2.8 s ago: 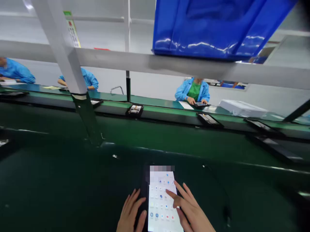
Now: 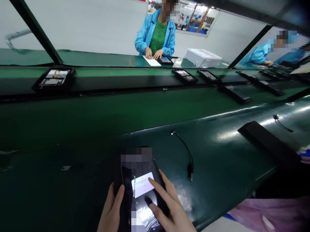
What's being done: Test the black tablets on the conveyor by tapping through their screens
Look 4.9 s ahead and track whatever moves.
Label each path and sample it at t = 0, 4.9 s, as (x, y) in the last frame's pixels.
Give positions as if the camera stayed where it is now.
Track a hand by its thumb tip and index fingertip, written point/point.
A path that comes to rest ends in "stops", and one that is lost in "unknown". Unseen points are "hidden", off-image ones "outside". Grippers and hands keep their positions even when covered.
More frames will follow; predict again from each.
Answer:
black tablet: (143, 195) (150, 182)
right hand: (152, 202)/(151, 178) (172, 201)/(164, 182)

